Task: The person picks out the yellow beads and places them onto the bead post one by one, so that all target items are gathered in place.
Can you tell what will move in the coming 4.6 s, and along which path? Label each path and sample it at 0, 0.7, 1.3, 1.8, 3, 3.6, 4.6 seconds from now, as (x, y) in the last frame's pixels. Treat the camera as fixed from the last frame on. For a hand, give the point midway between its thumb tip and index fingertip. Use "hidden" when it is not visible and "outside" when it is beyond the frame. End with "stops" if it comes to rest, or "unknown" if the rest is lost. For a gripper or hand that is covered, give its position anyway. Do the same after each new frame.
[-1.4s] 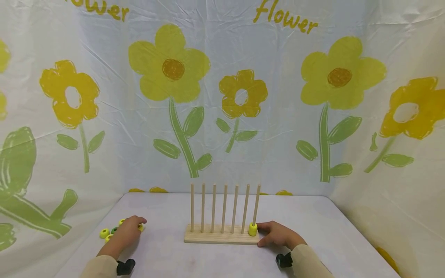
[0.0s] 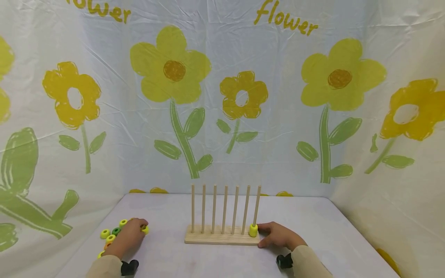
yellow bead: (145, 230) (153, 222) (158, 215) (163, 210) (179, 198) (190, 193) (210, 186)
left hand: (144, 232) (154, 224) (160, 217) (166, 212) (180, 199) (192, 195) (211, 187)

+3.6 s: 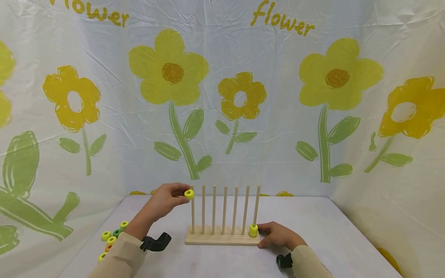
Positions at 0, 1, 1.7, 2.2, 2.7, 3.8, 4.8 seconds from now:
yellow bead: (189, 194) (207, 187) (217, 185) (226, 182) (233, 181) (251, 181) (260, 180)
left hand: (191, 196) (210, 188) (221, 185) (231, 183) (239, 182) (256, 183) (262, 183)

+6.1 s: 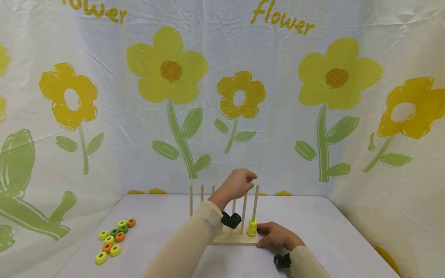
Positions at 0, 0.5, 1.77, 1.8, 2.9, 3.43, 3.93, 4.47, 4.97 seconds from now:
left hand: (257, 182) (243, 180) (200, 180) (198, 181) (167, 199) (151, 207) (139, 220) (130, 233) (123, 243)

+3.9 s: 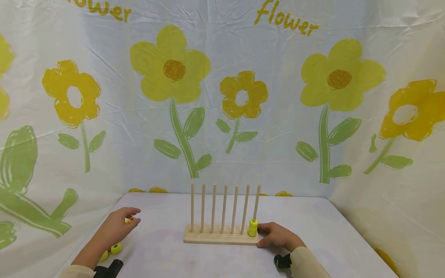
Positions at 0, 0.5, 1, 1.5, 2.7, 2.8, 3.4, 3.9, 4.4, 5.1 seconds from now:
yellow bead: (116, 249) (116, 249) (116, 249) (116, 249) (120, 245) (121, 244) (135, 239) (147, 235) (159, 230) (176, 225)
left hand: (140, 218) (132, 231) (125, 241) (120, 247) (120, 249) (122, 248) (137, 241) (148, 238) (162, 234) (178, 227)

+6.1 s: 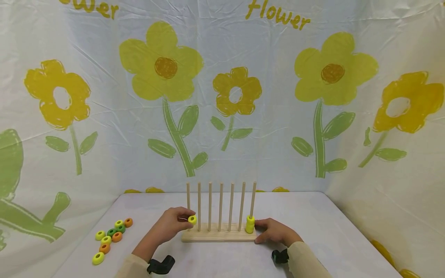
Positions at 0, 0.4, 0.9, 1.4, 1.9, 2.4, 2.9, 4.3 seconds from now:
yellow bead: (193, 220) (201, 216) (211, 208) (219, 202) (228, 190) (238, 182) (247, 179) (255, 181)
left hand: (196, 221) (204, 216) (213, 209) (222, 203) (230, 191) (240, 183) (250, 180) (257, 182)

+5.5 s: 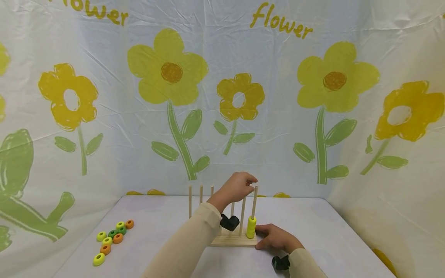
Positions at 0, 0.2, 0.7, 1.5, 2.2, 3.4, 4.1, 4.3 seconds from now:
left hand: (257, 187) (255, 184) (244, 182) (225, 180) (204, 182) (165, 202) (145, 211) (139, 215)

